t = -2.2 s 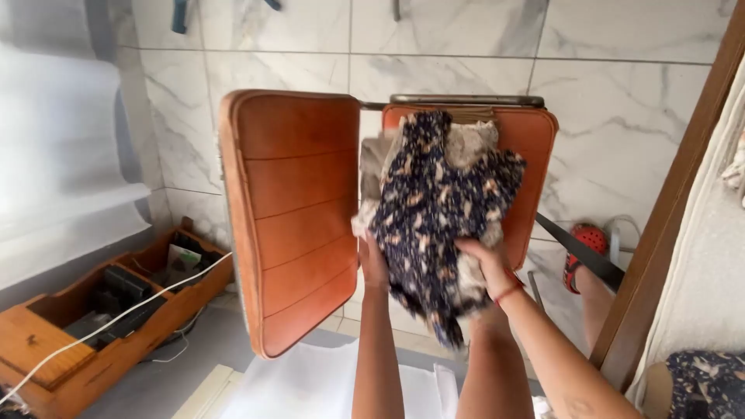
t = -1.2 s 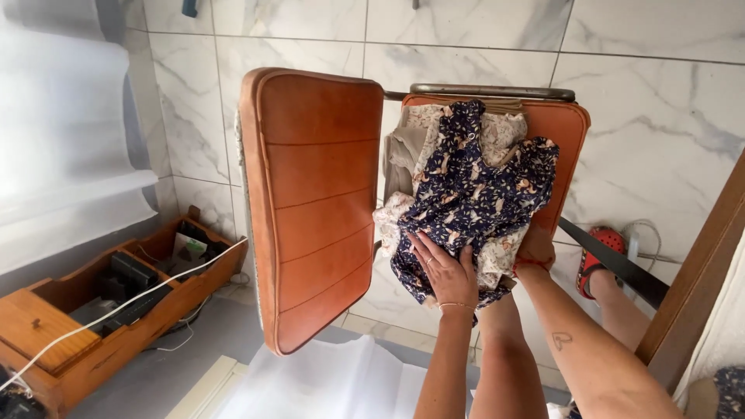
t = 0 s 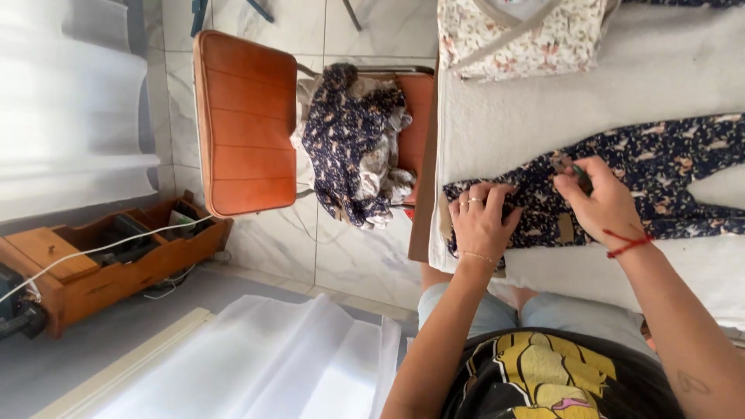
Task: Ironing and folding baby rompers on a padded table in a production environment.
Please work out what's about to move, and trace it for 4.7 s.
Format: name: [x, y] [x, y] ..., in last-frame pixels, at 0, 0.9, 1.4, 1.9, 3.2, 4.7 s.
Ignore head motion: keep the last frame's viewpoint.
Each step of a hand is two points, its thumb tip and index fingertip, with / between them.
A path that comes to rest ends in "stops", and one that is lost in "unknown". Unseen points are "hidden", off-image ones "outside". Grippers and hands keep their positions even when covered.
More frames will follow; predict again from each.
navy printed baby romper: [605, 180] [607, 180] [609, 185] [605, 182] [581, 185] [576, 202]
green thread snips: [574, 172] [561, 184] [529, 192] [521, 195] [555, 103] [555, 103]
left hand: [516, 206]/[508, 189] [497, 171]/[489, 163] [505, 170]/[501, 169] [499, 172]/[496, 170] [450, 128]/[440, 152] [481, 188]/[478, 191]
right hand: [558, 177]/[567, 179] [552, 192]/[557, 196] [523, 190]/[534, 199] [517, 195]/[529, 209] outside [558, 194]/[570, 192]

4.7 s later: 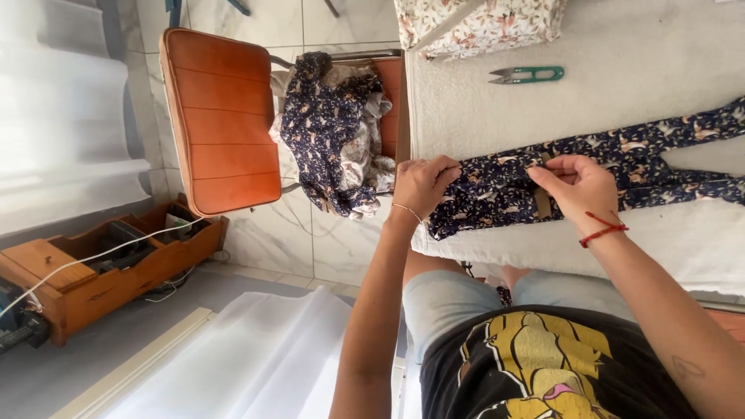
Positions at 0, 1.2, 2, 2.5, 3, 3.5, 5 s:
navy printed baby romper: [559, 177] [544, 184] [603, 174] [589, 168] [571, 181] [561, 182] [539, 180]
left hand: [456, 169]/[453, 172] [454, 165]/[449, 172] [542, 184]/[514, 141] outside [533, 155]/[558, 177] [538, 191]/[515, 144] [449, 190]/[424, 196]
right hand: [531, 170]/[544, 167] [540, 166]/[553, 150] [624, 174]/[636, 156] outside [574, 222]/[575, 211] [604, 178]/[608, 153] [559, 192]/[599, 148]

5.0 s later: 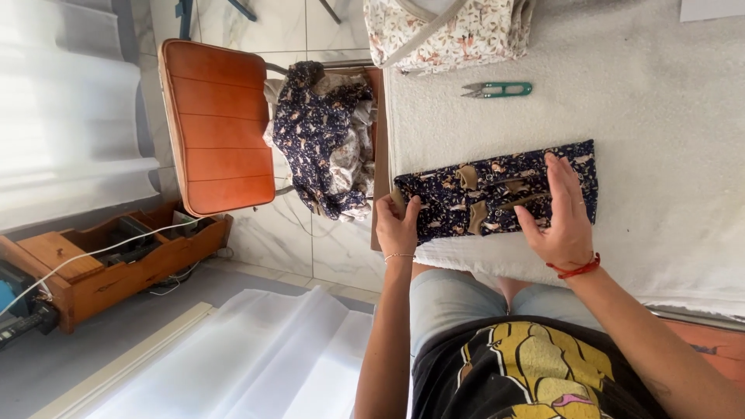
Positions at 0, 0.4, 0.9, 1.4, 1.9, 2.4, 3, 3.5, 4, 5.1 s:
navy printed baby romper: [501, 192] [522, 198] [542, 187] [572, 201] [574, 218] [568, 218] [557, 226] outside outside outside
left hand: [420, 198]/[399, 203] [437, 209]/[427, 204] [581, 195]/[602, 172] [541, 168]/[529, 170] [527, 203]/[521, 211] [559, 223]/[560, 186] [530, 211]/[509, 208] outside [434, 226]/[431, 221] [303, 211]/[301, 216]
right hand: [515, 204]/[546, 164] [480, 218]/[471, 189] [573, 219]/[596, 181] [639, 213]/[634, 237] [617, 219]/[609, 230] [546, 238]/[584, 199] [582, 240]/[583, 245] outside [531, 81]/[537, 48] [428, 148]/[424, 146]

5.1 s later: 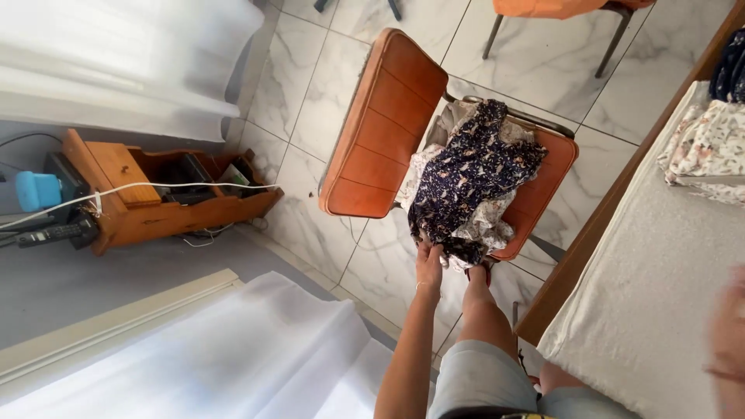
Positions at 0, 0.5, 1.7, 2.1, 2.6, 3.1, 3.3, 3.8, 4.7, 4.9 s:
navy printed baby romper: [468, 180] [612, 281] outside outside outside outside outside outside outside outside
left hand: [438, 247]/[433, 252] outside/[602, 415] outside outside unknown
right hand: [690, 272]/[690, 269] [629, 311]/[600, 284] outside outside unknown

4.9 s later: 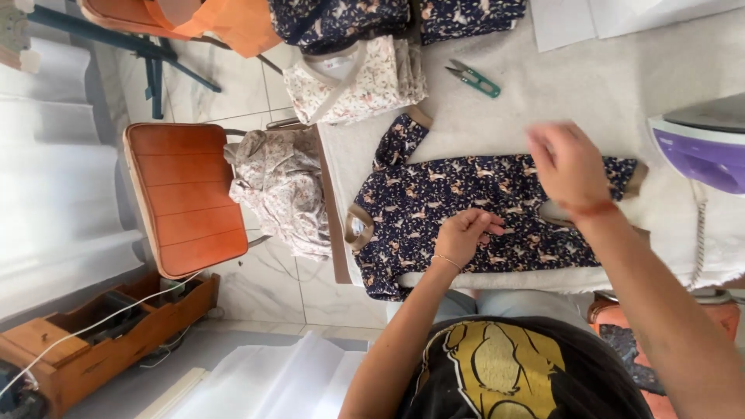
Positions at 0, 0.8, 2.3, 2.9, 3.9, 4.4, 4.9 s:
navy printed baby romper: [466, 207] [473, 206] [483, 206] [483, 207] [471, 211] [478, 217] [478, 217]
green thread snips: [474, 78] [593, 219] [568, 222] [563, 221] [550, 212] [555, 146] [534, 74]
left hand: [490, 215]/[501, 222] [507, 182]/[518, 192] [600, 170]/[608, 185] [621, 161]/[633, 175] [535, 196]/[531, 201] [373, 218]/[373, 220] [351, 199]/[351, 190]
right hand: [525, 141]/[523, 132] [585, 217]/[587, 208] [563, 218]/[568, 214] [564, 214]/[564, 214] [550, 220]/[564, 219] [561, 156]/[565, 148] [717, 198]/[716, 204]

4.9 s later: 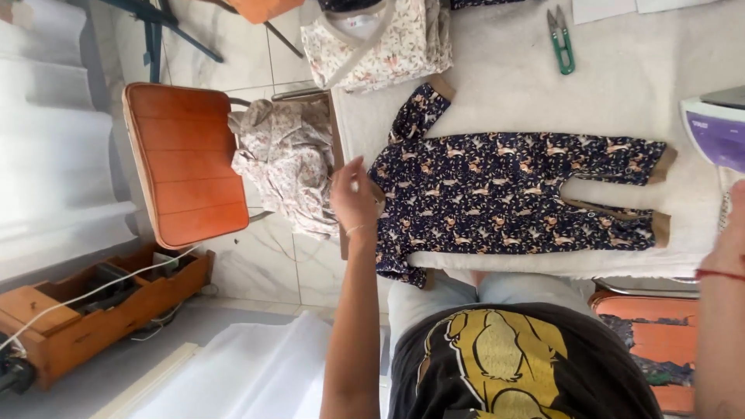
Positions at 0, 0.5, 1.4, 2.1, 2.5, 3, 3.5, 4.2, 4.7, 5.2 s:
navy printed baby romper: [489, 194] [493, 195] [479, 186] [450, 191] [442, 187] [442, 185] [442, 185] [475, 193] [480, 191] [467, 190]
purple and white iron: [717, 130] [701, 212] [495, 219] [445, 182] [452, 187] [423, 226] [447, 218] [661, 302] outside [613, 127]
left hand: [363, 168]/[363, 159] [539, 152]/[516, 127] [387, 162]/[374, 172] [346, 162]/[351, 151] [341, 203]/[340, 203] [315, 303]/[313, 298] [304, 239]/[308, 232] [428, 200]/[425, 171] [533, 218]/[546, 204] [587, 215]/[611, 198]
right hand: [736, 180]/[731, 188] [683, 230]/[731, 221] [465, 240]/[482, 221] [406, 198]/[432, 180] [411, 204]/[441, 186] [390, 258]/[404, 235] [416, 241]/[378, 208] [647, 300]/[678, 309] [731, 255]/outside [619, 154]/[649, 134]

